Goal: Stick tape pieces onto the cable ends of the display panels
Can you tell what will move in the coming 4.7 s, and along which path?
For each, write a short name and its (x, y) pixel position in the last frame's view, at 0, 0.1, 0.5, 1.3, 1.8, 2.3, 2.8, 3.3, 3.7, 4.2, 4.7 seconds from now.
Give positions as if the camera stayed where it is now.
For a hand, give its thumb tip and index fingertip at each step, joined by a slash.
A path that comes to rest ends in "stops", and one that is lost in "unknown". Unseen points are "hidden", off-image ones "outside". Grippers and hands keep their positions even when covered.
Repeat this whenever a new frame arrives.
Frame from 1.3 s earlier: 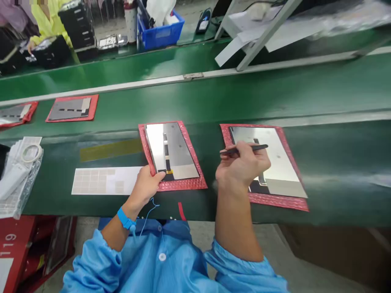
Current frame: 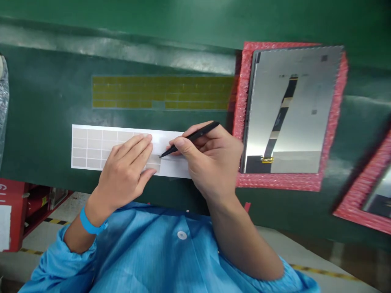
black tweezers: (191, 138) (190, 138) (190, 142) (366, 118) (368, 111) (364, 113) (365, 113) (363, 113) (385, 112) (373, 110) (352, 115)
small grey tape piece: (153, 159) (153, 159) (153, 159) (300, 155) (305, 147) (307, 146) (316, 144) (315, 145) (331, 143) (345, 142) (345, 142)
left hand: (152, 168)/(158, 145) (152, 167)/(158, 146) (153, 168)/(159, 144) (269, 163)/(275, 153) (263, 160)/(274, 148) (263, 161)/(275, 148) (264, 160)/(276, 148) (254, 160)/(281, 147) (246, 159)/(273, 146) (264, 172)/(273, 145) (236, 177)/(249, 153)
right hand: (172, 136)/(184, 139) (171, 135)/(183, 138) (172, 139)/(183, 143) (333, 113)/(347, 112) (318, 113)/(354, 109) (311, 116)/(351, 111) (313, 115)/(351, 111) (308, 114)/(352, 111) (314, 116)/(373, 115) (337, 106)/(363, 108) (329, 106)/(343, 106)

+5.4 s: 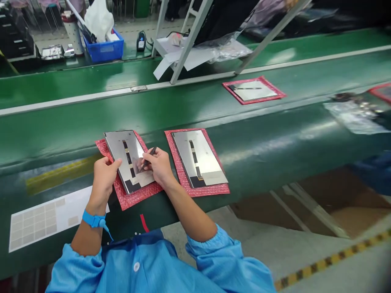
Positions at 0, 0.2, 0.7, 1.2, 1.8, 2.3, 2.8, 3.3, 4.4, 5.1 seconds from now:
black tweezers: (148, 156) (148, 156) (154, 158) (153, 160) (142, 163) (146, 155) (150, 161) (110, 158) hidden hidden
display panel on red bubble wrap: (130, 165) (125, 164) (57, 131) (53, 134) (35, 129) stops
display panel on red bubble wrap: (253, 90) (253, 90) (253, 90) (253, 90) (253, 90) (253, 90) (253, 90) hidden (204, 98) (191, 99)
left hand: (121, 157)/(119, 160) (117, 156)/(115, 154) (37, 118)/(40, 122) (47, 129)/(46, 131) (77, 167)/(77, 165) (101, 150)/(103, 147) (93, 162)/(97, 159) (96, 179)/(97, 170) (97, 184)/(102, 178) (101, 184)/(106, 179)
right hand: (139, 153)/(146, 155) (145, 152)/(151, 155) (147, 155)/(153, 156) (145, 156)/(151, 157) (131, 161)/(140, 160) (140, 151)/(145, 155) (143, 158)/(147, 160) (103, 159)/(109, 158) (183, 115)/(188, 111) (168, 119)/(171, 113)

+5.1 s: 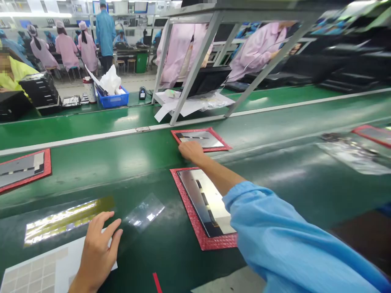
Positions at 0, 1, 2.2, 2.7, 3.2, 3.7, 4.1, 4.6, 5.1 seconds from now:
black tweezers: hidden hidden (100, 263) (101, 258) (101, 256) (101, 252) (102, 250) outside outside
display panel on red bubble wrap: (200, 139) (163, 217) (169, 221) stops
left hand: (116, 228)/(121, 222) (122, 233)/(127, 223) outside/(90, 282) (88, 285)/(91, 268) (87, 283)/(91, 266) (86, 280)/(92, 263) (86, 279)/(92, 260) (81, 277)/(88, 256) (79, 274)/(88, 253)
right hand: (179, 156)/(181, 150) (195, 272)/(189, 275) (85, 279)/(95, 277) (83, 268)/(98, 269) (81, 265)/(96, 266) (82, 259)/(97, 261) (81, 258)/(96, 261) outside outside

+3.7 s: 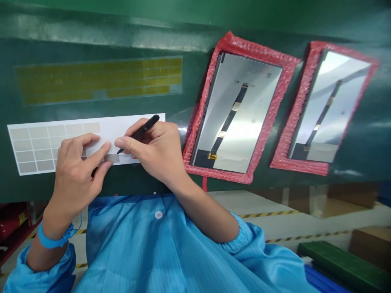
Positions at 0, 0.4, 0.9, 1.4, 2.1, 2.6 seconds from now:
black tweezers: (139, 133) (140, 131) (142, 177) (163, 210) (161, 215) (167, 209)
left hand: (105, 160)/(113, 146) (105, 159)/(115, 142) (100, 157)/(107, 138) (96, 154)/(108, 134) (98, 154)/(105, 137) (98, 154)/(111, 134)
right hand: (107, 137)/(125, 144) (108, 135)/(124, 144) (122, 181)/(126, 176) (143, 204)/(150, 196) (143, 214)/(150, 200) (146, 203)/(153, 194)

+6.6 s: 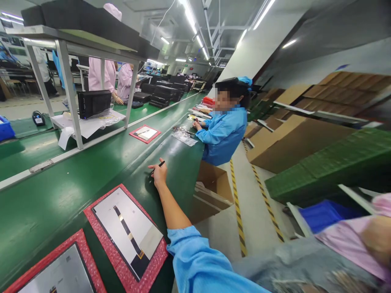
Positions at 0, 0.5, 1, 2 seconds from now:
black tweezers: (157, 168) (155, 168) (161, 195) outside
right hand: (154, 160)/(155, 160) (152, 163)/(152, 164) (152, 193)/(156, 197) outside

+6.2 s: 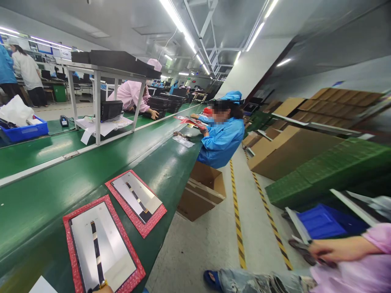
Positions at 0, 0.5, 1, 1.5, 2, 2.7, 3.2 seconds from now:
black tweezers: hidden hidden (106, 286) outside outside outside (139, 259)
small grey tape piece: hidden hidden hidden outside outside outside (125, 292)

